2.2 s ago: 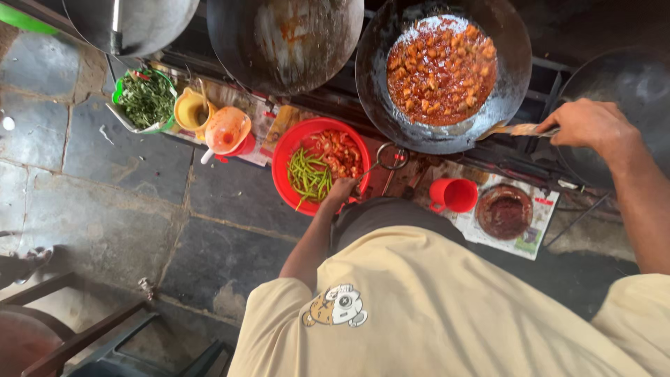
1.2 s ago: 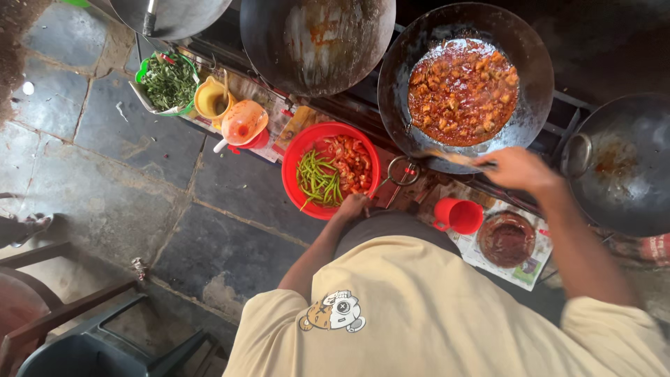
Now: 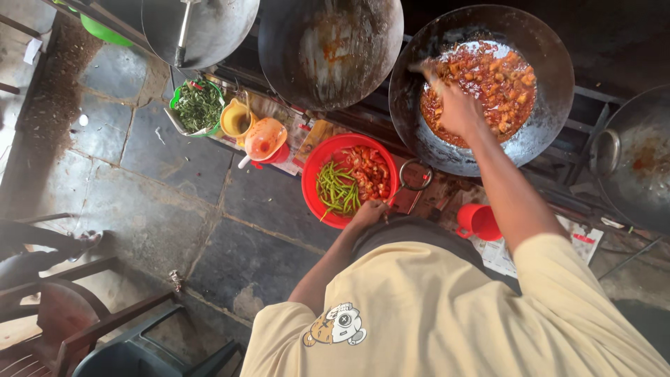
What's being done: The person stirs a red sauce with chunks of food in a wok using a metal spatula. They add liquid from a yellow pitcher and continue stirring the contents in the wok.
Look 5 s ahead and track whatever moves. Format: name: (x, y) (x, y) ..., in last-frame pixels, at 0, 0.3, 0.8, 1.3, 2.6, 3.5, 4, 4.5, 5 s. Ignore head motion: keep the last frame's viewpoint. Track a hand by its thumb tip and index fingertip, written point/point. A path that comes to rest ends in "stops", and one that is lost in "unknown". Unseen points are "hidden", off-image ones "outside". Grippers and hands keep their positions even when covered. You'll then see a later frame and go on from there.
long-handled metal spatula: (432, 80) (426, 89) (452, 150) (572, 55) (463, 24) (538, 136) (498, 168) (490, 180) (493, 195)
thin metal tongs: (399, 190) (400, 189) (399, 185) (403, 184) (407, 178) (413, 182) (426, 185) (407, 182) (413, 179)
left hand: (391, 202)/(389, 214) (390, 203)/(389, 214) (385, 200)/(384, 209) (388, 199)/(385, 209) (407, 192)/(402, 201) (414, 203)/(409, 200) (426, 209)/(423, 203) (394, 204)/(398, 199) (392, 192)/(396, 191)
right hand: (454, 115)/(442, 95) (450, 117)/(439, 103) (483, 168)/(476, 157) (604, 86)/(594, 77) (475, 67)/(479, 48) (531, 190)/(525, 190) (492, 205)/(493, 204) (477, 213)/(477, 209) (481, 232)/(481, 228)

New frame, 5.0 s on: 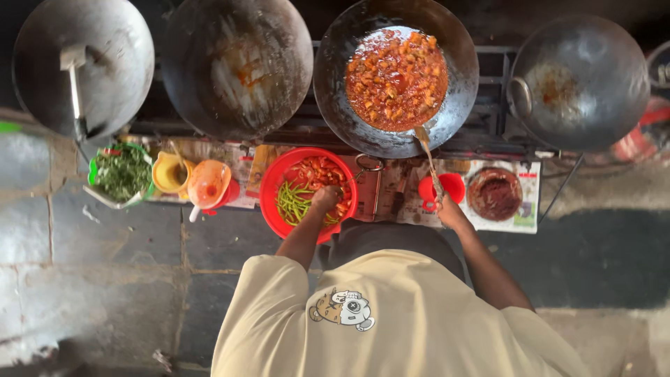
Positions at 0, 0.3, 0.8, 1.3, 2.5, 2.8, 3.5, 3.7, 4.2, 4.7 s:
long-handled metal spatula: (430, 165) (423, 160) (417, 151) (420, 151) (423, 149) (421, 146) (425, 145) (425, 145) (428, 143) (431, 146)
left hand: (343, 195)/(346, 193) (346, 202)/(349, 201) (359, 202)/(357, 201) (362, 201)/(360, 198) (362, 205)/(357, 188) (362, 204)/(356, 186) (362, 203)/(358, 192) (362, 206)/(357, 191) (365, 202)/(360, 194) (365, 204)/(355, 186)
right hand: (433, 201)/(432, 198) (432, 192)/(428, 189) (433, 183)/(428, 180) (432, 182)/(428, 181) (431, 184)/(428, 182) (429, 179)/(425, 178) (432, 180)/(427, 179) stops

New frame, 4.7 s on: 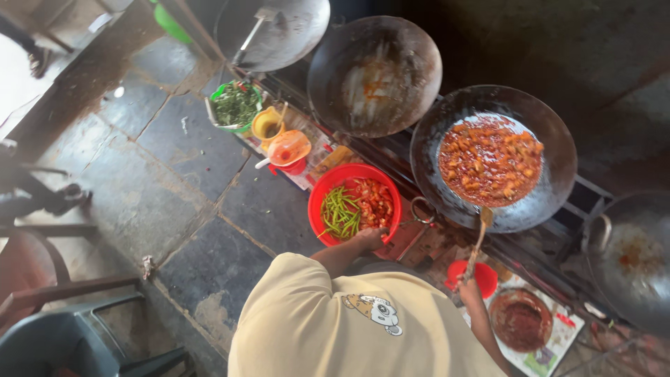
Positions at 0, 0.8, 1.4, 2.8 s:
long-handled metal spatula: (477, 245) (477, 257) (479, 261) (465, 261)
right hand: (456, 278)/(454, 274) (455, 286)/(453, 281) (446, 287)/(447, 283) (430, 279)/(431, 275)

